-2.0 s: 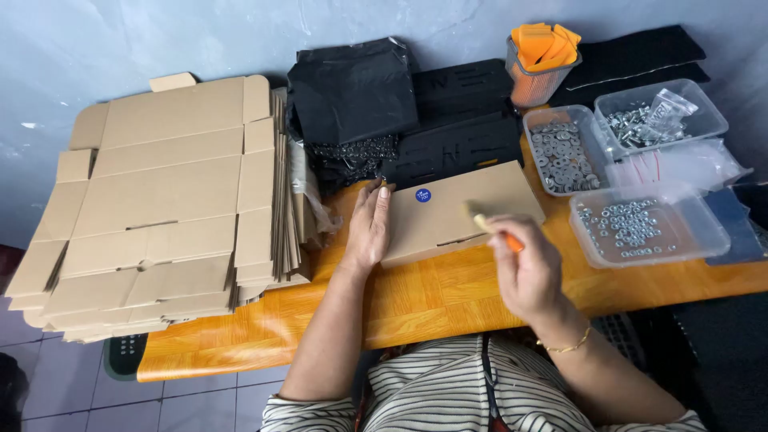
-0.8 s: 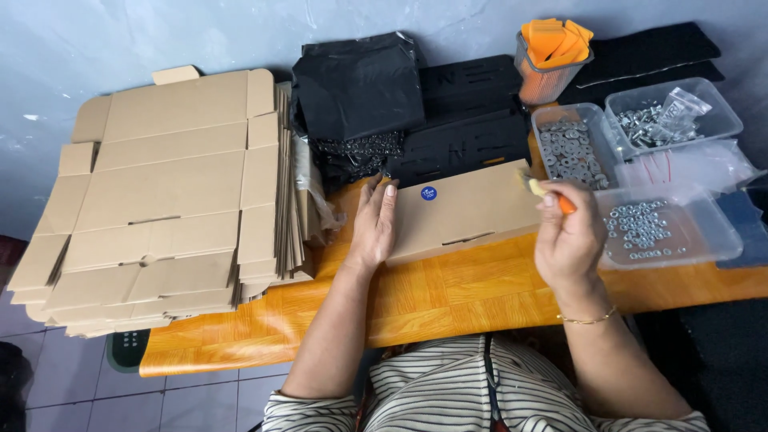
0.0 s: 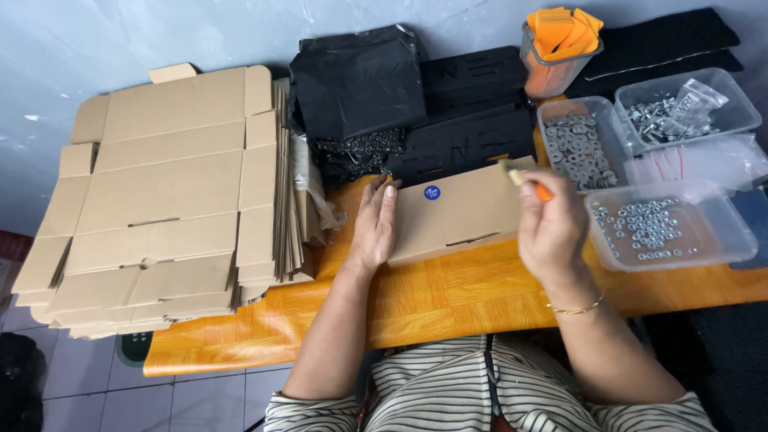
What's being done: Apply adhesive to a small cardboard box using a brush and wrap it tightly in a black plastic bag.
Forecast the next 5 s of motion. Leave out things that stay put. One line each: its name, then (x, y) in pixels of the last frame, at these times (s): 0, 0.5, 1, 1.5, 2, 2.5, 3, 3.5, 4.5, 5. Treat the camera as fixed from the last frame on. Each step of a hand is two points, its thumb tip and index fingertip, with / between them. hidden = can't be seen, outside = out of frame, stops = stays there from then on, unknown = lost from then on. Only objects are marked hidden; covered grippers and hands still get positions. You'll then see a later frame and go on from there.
orange-handled brush: (524, 182) (493, 193) (434, 235) (517, 173) (481, 202) (447, 248) (514, 211) (553, 204) (473, 221) (521, 190)
right hand: (528, 186)/(525, 178) (503, 198)/(497, 187) (439, 245)/(429, 235) (522, 177)/(516, 169) (489, 207)/(480, 197) (455, 261)/(445, 253) (513, 224)/(510, 212) (562, 208)/(557, 201) (478, 235)/(472, 224) (529, 197)/(524, 191)

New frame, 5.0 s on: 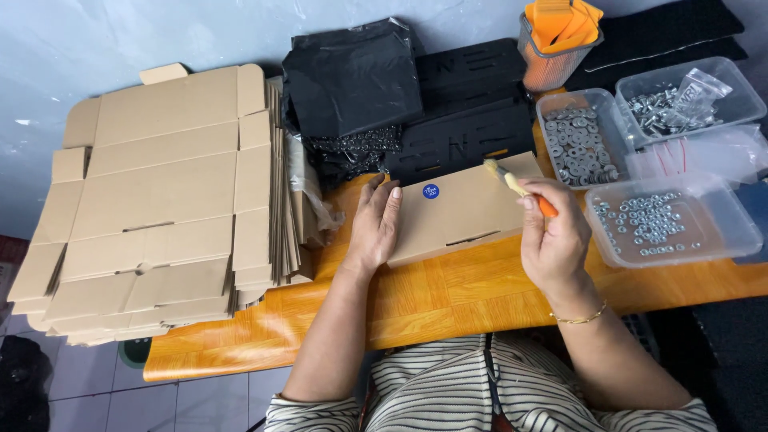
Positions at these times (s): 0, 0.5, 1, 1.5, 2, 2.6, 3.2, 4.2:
orange-handled brush: (521, 188) (470, 222) (474, 217) (496, 200) (477, 212) (468, 222) (466, 218) (477, 180)
right hand: (530, 196)/(524, 189) (481, 231)/(471, 221) (484, 228)/(476, 219) (510, 205)/(501, 200) (490, 217)/(479, 212) (480, 230)/(471, 224) (476, 225)/(466, 219) (482, 186)/(477, 176)

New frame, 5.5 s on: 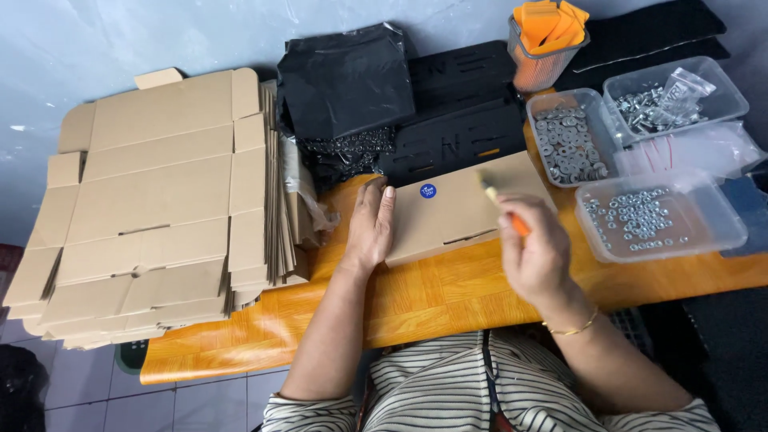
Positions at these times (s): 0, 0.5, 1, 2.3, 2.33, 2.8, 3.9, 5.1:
small cardboard box with blue sticker: (468, 206) (463, 207) (462, 205) (470, 191) (469, 191) (470, 197) (475, 205) (472, 196)
orange-handled brush: (502, 204) (530, 188) (485, 212) (463, 265) (468, 261) (567, 233) (449, 124) (471, 189)
left hand: (390, 188)/(387, 177) (404, 198)/(373, 184) (409, 208)/(375, 189) (409, 221)/(400, 185) (410, 220)/(400, 185) (417, 243)/(404, 194) (408, 256)/(410, 182) (415, 259)/(386, 166)
right hand: (502, 214)/(499, 204) (543, 193)/(537, 187) (495, 217)/(488, 211) (488, 299)/(479, 281) (496, 288)/(488, 272) (585, 251)/(584, 232) (448, 89)/(441, 105) (483, 179)/(474, 176)

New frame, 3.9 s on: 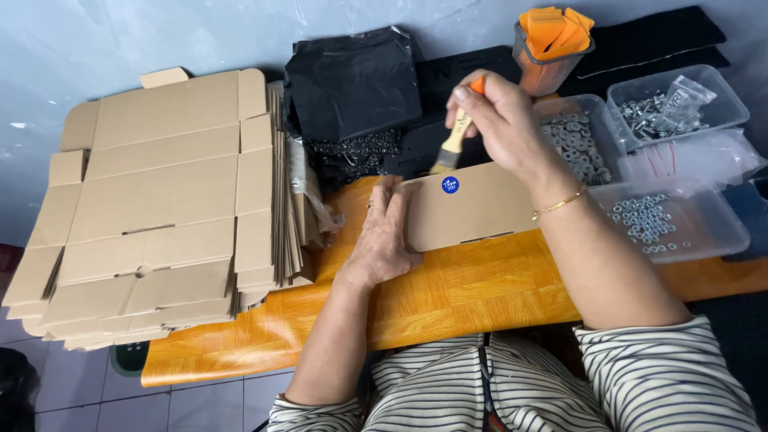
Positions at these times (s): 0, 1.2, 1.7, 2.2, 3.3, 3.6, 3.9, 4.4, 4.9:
orange-handled brush: (460, 126) (481, 190) (459, 249) (548, 218) (588, 238) (505, 239) (504, 225) (452, 249) (481, 197)
left hand: (414, 257)/(417, 183) (422, 260)/(394, 167) (424, 259)/(406, 177) (426, 259)/(411, 185) stops
right hand: (459, 91)/(452, 107) (493, 180)/(484, 177) (459, 262)/(453, 251) (551, 224)/(546, 216) (600, 244)/(593, 237) (512, 250)/(504, 243) (512, 238)/(507, 226) (454, 262)/(448, 252) (466, 220)/(467, 204)

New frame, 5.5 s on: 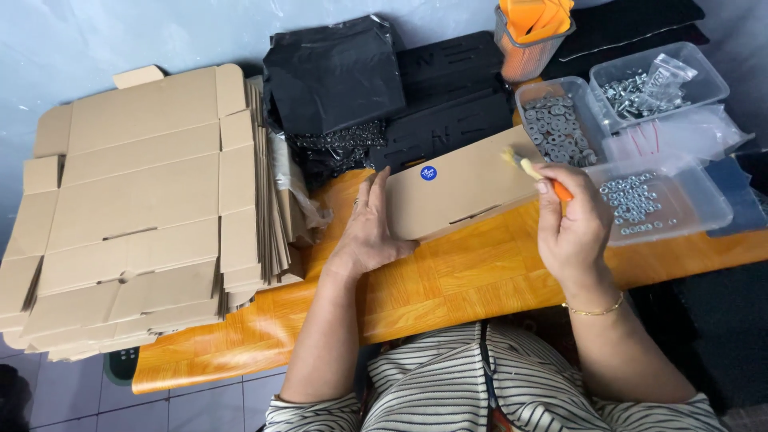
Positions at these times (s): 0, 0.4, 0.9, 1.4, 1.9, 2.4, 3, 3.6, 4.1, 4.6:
orange-handled brush: (536, 174) (454, 246) (534, 195) (500, 221) (493, 216) (532, 181) (475, 211) (473, 235) (473, 235) (514, 201)
right hand: (544, 180)/(540, 170) (469, 259)/(456, 248) (536, 209)/(532, 202) (512, 230)/(503, 223) (497, 234)/(492, 221) (546, 190)/(539, 183) (483, 216)/(475, 208) (484, 240)/(475, 234) (479, 242)/(472, 235) (519, 215)/(511, 206)

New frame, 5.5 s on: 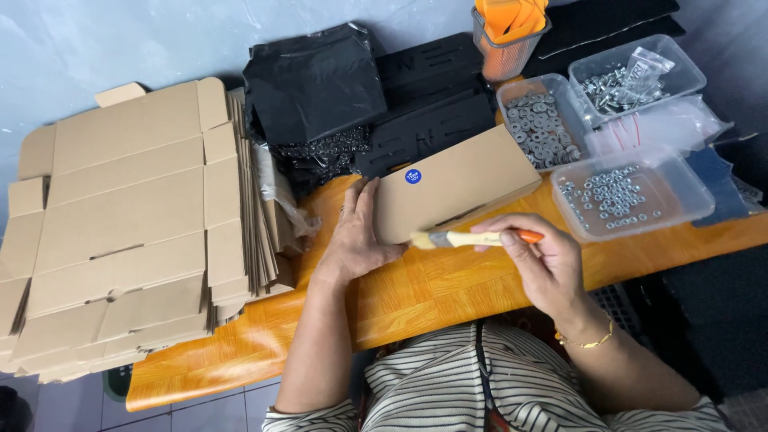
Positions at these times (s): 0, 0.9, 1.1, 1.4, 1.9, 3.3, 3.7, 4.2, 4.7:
orange-handled brush: (476, 239) (550, 184) (500, 211) (509, 192) (475, 220) (495, 171) (431, 212) (476, 166) (494, 155)
right hand: (499, 234)/(484, 230) (554, 187)/(551, 180) (517, 217)/(509, 208) (532, 191)/(523, 185) (495, 215)/(486, 212) (507, 178)/(500, 170) (435, 223)/(430, 212) (485, 178)/(479, 169) (501, 167)/(497, 159)

